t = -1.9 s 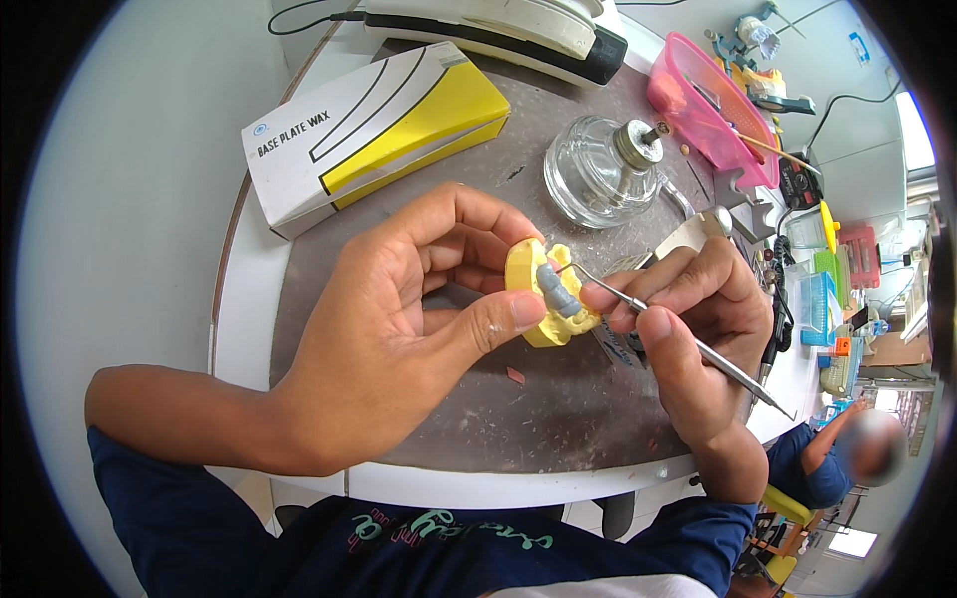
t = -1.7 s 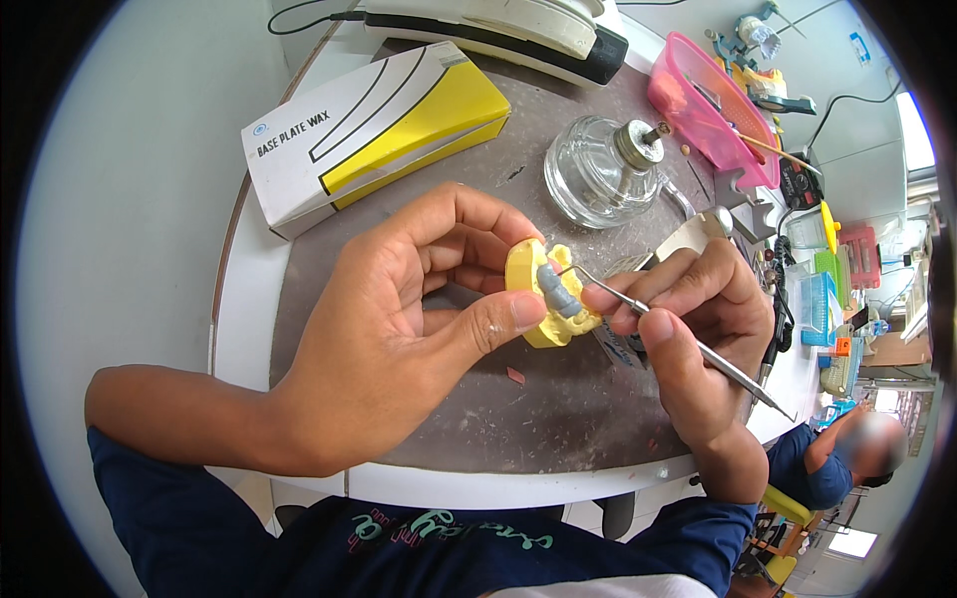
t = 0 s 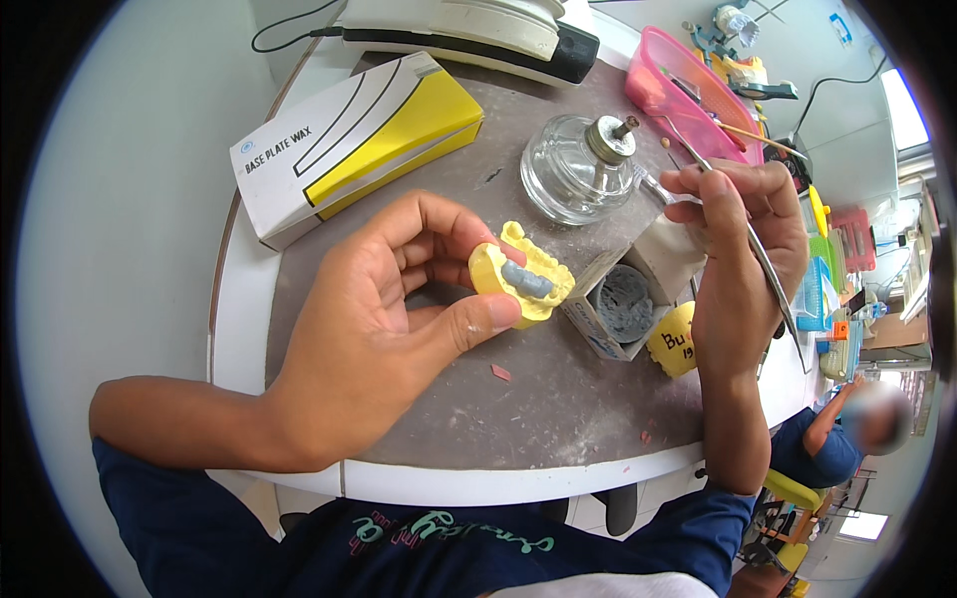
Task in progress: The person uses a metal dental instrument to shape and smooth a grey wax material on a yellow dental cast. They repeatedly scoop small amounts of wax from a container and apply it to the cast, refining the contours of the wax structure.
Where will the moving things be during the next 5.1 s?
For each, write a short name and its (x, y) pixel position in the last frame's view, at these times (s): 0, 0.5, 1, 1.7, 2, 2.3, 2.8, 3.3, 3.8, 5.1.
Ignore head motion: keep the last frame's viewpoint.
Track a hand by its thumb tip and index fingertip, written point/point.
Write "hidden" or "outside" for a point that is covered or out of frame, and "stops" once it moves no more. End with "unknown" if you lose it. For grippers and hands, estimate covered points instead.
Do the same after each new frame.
metal dental wax instrument: (749, 239) (738, 231) (663, 327) (649, 328) (648, 327) (649, 327) (690, 315) (747, 218) (746, 220) (672, 345)
left hand: (520, 312)/(489, 249) (518, 306)/(484, 246) (522, 307)/(488, 250) (524, 309)/(489, 250) (527, 309)/(489, 248) (525, 310)/(491, 246) (514, 292)/(494, 239) (510, 259)/(510, 216) (487, 234)/(503, 188) (539, 313)/(508, 210)
right hand: (717, 173)/(716, 176) (701, 170)/(698, 177) (623, 299)/(650, 292) (602, 312)/(630, 301) (604, 312)/(631, 301) (606, 311)/(634, 300) (663, 276)/(672, 273) (711, 164)/(711, 168) (700, 162)/(700, 166) (623, 336)/(657, 316)

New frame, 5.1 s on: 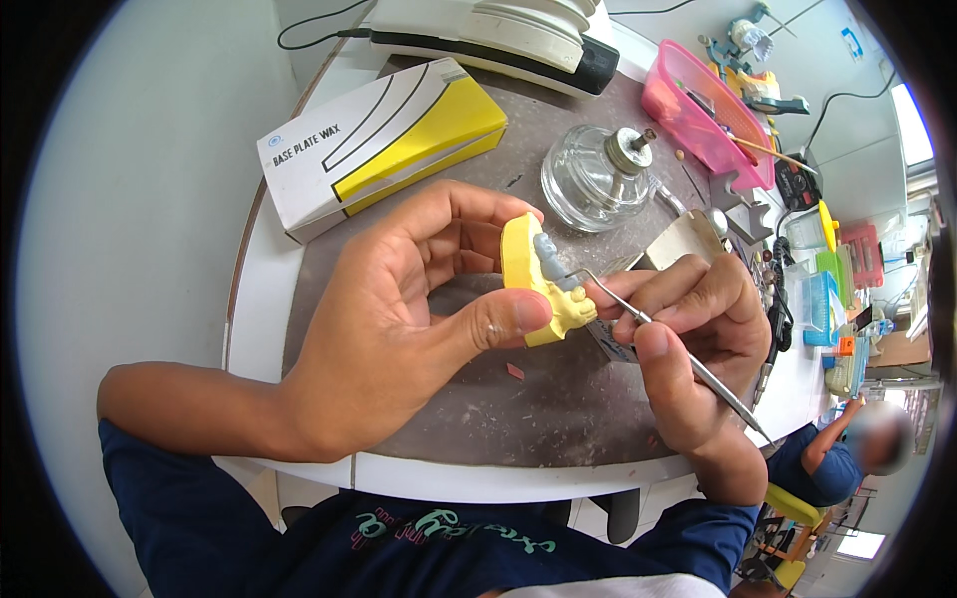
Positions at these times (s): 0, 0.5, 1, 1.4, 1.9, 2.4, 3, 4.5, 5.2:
metal dental wax instrument: (677, 350) (673, 348) (670, 347) (668, 346) (669, 347) (672, 352) (699, 327) (665, 354) (661, 353)
left hand: (553, 314)/(527, 215) (555, 315)/(529, 218) (555, 322)/(527, 220) (561, 326)/(530, 223) (564, 330)/(529, 223) (567, 332)/(531, 224) (554, 333)/(526, 228) (543, 334)/(523, 235) (541, 335)/(525, 234)
right hand: (631, 339)/(664, 322) (627, 342)/(657, 321) (622, 342)/(653, 322) (622, 342)/(652, 322) (624, 341)/(653, 321) (628, 343)/(658, 326) (687, 298)/(691, 296) (616, 346)/(650, 333) (611, 345)/(644, 332)

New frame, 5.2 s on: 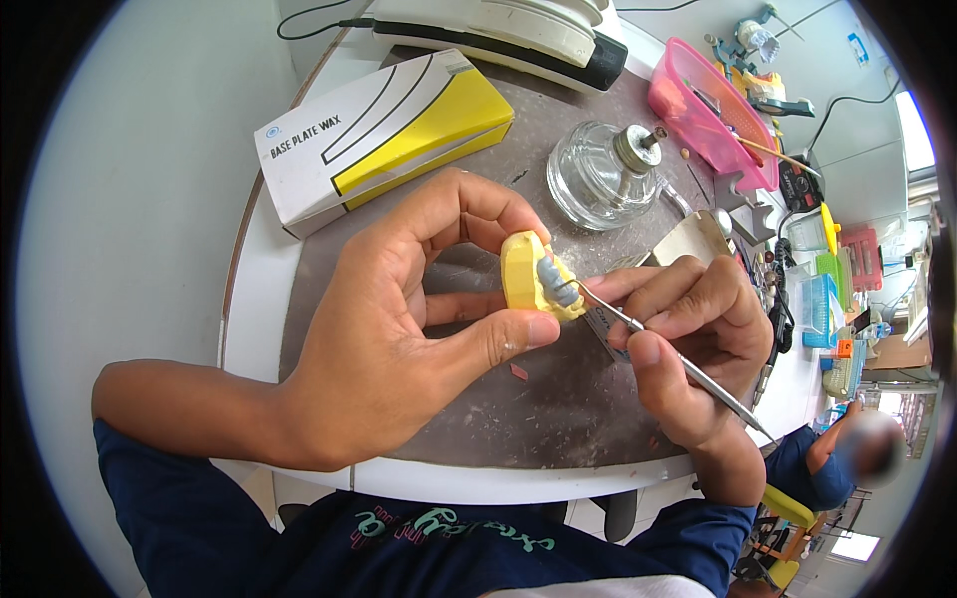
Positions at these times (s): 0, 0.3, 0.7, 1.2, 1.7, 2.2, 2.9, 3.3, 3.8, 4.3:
metal dental wax instrument: (673, 351) (673, 351) (675, 361) (669, 359) (674, 353) (751, 292) (763, 240) (686, 357) (678, 353) (730, 325)
right hand: (622, 343)/(656, 329) (623, 341)/(657, 328) (625, 343)/(659, 329) (617, 344)/(652, 328) (623, 336)/(658, 323) (715, 243)/(728, 239) (721, 187)/(726, 189) (639, 334)/(671, 323) (624, 336)/(659, 323) (706, 302)/(720, 294)

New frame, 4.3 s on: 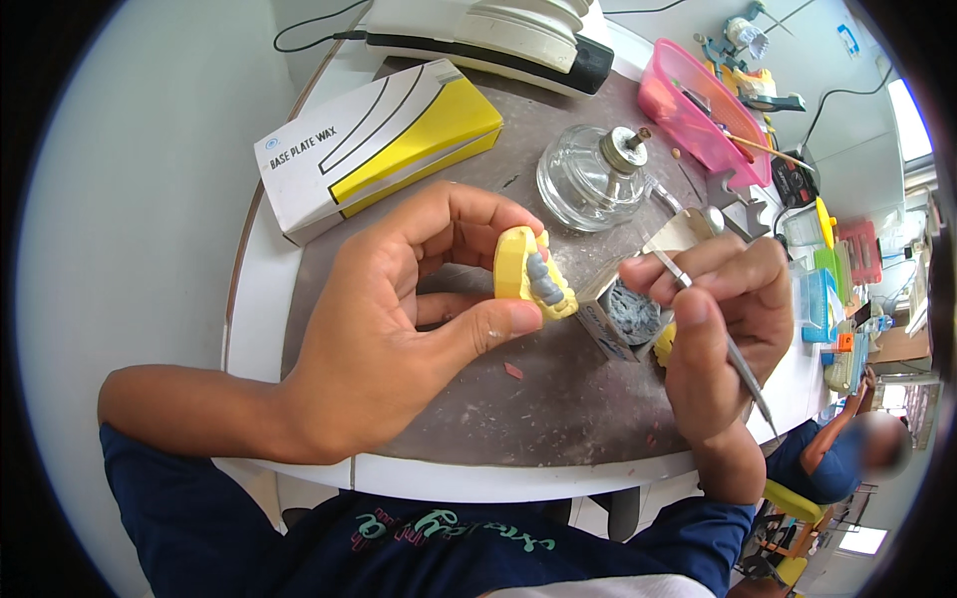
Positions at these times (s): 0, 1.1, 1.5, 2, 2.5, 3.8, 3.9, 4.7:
yellow dental cast with grey wax teeth: (532, 275) (544, 307) (544, 312) (520, 290) (500, 273) (465, 306) (462, 305) (462, 317)
metal dental wax instrument: (712, 321) (694, 337) (690, 340) (721, 306) (721, 281) (721, 281) (720, 283) (732, 236)
left hand: (545, 319)/(527, 226) (495, 257)/(544, 188) (491, 267)/(539, 196) (509, 321)/(513, 235) (492, 276)/(506, 211) (476, 286)/(500, 288) (478, 297)/(500, 288) (454, 390)/(491, 266)
right hand: (685, 299)/(701, 290) (603, 331)/(636, 288) (606, 335)/(638, 292) (706, 237)/(700, 216) (683, 222)/(690, 206) (692, 224)/(687, 205) (692, 224)/(688, 205) (710, 198)/(692, 167)

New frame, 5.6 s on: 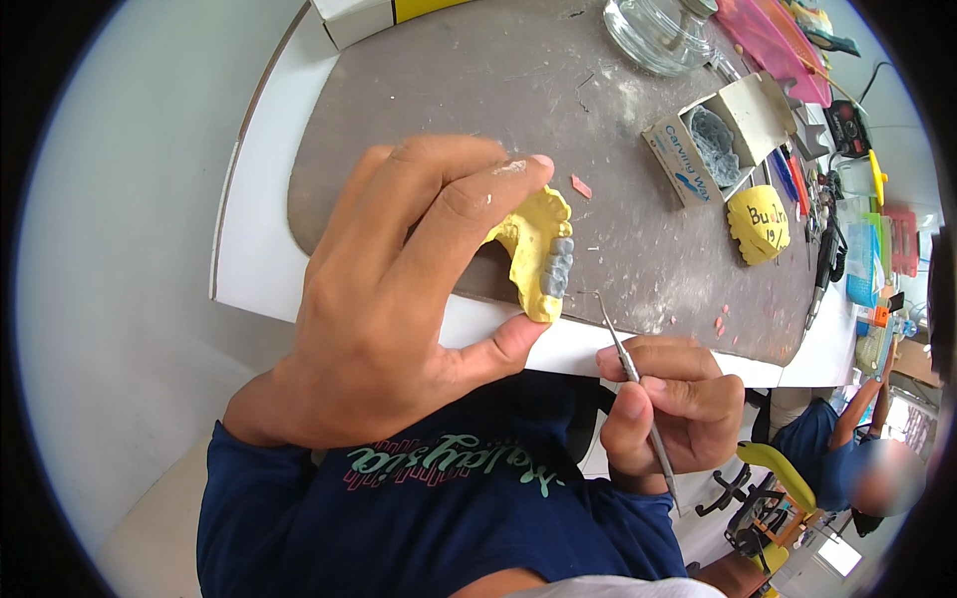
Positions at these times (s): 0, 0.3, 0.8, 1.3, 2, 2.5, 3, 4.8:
metal dental wax instrument: (643, 404) (633, 405) (628, 402) (625, 401) stops
left hand: (491, 299)/(535, 168) (506, 302)/(529, 174) (511, 301)/(531, 176) (520, 305)/(535, 179) (530, 310)/(535, 179) (518, 309)/(532, 178) (514, 307)/(534, 176) (528, 308)/(537, 174)
right hand: (602, 376)/(656, 379) (593, 371)/(644, 380) (584, 365)/(635, 374) stops

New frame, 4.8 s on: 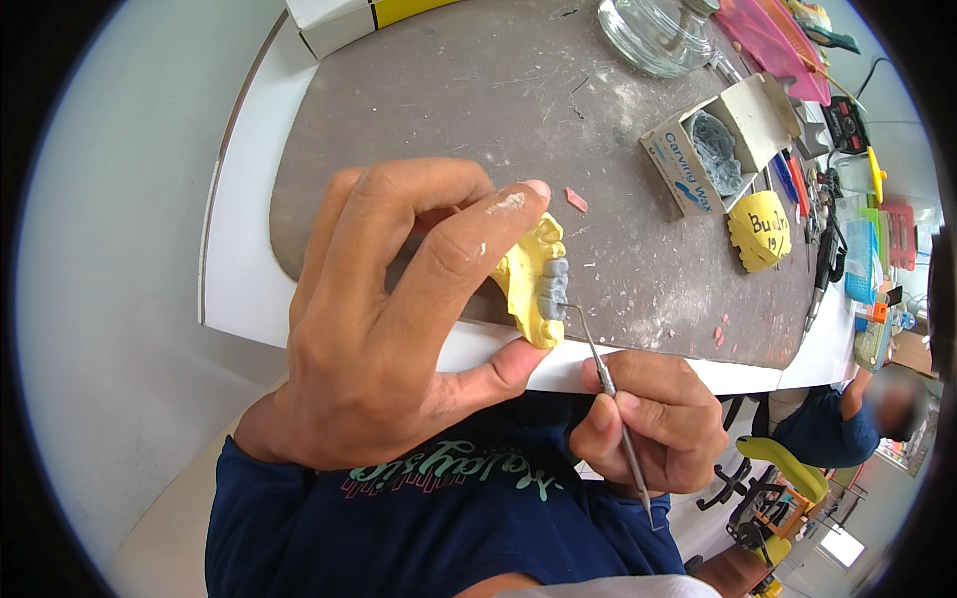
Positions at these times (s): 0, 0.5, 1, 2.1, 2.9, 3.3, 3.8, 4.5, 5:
yellow dental cast with grey wax teeth: (528, 272) (528, 272) (528, 271) (487, 231) (487, 240) (493, 238) (459, 235) (452, 227) (453, 229)
metal dental wax instrument: (619, 420) (619, 419) (625, 417) (860, 158) (836, 124) (847, 138) (717, 252) (787, 293) (787, 286)
left hand: (525, 328)/(533, 192) (534, 331)/(531, 190) (525, 328)/(533, 192) (497, 300)/(491, 164) (515, 302)/(479, 158) (516, 306)/(488, 155) (466, 293)/(439, 145) (462, 305)/(430, 155) (464, 307)/(434, 160)
right hand: (574, 385)/(627, 396) (587, 396)/(627, 388) (589, 392)/(628, 389) (834, 97)/(825, 86) (799, 67)/(789, 51) (812, 85)/(804, 65) (697, 229)/(707, 211) (760, 269)/(770, 253) (755, 266)/(756, 249)

